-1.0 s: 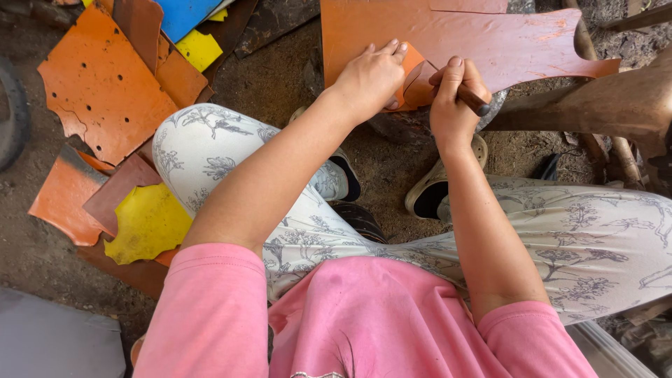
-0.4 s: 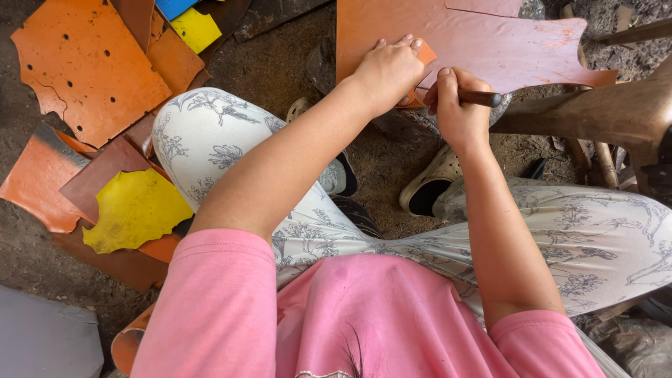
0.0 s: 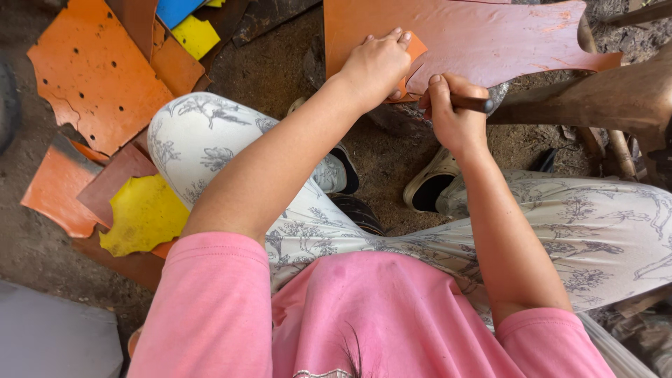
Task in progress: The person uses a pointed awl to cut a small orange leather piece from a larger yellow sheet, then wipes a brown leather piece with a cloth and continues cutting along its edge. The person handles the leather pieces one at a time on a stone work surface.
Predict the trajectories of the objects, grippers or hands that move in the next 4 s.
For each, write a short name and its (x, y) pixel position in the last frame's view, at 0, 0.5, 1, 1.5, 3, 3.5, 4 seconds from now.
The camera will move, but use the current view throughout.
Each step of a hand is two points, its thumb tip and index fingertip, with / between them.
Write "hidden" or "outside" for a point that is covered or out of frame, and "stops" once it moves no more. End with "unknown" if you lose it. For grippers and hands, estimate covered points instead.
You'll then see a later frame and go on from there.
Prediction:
awl with dark wooden handle: (459, 101) (457, 110) (490, 101) (438, 107) (491, 113) outside (444, 12)
left hand: (390, 92)/(399, 50) (390, 93)/(397, 43) (392, 89)/(402, 33) (402, 72)/(399, 54) (395, 68)/(394, 68) (412, 83)/(430, 61) (432, 72)/(452, 64)
right hand: (437, 77)/(427, 100) (433, 86)/(419, 107) (466, 71)/(449, 97) (419, 79)/(413, 100) (469, 80)/(451, 102) outside (413, 45)/(427, 37)

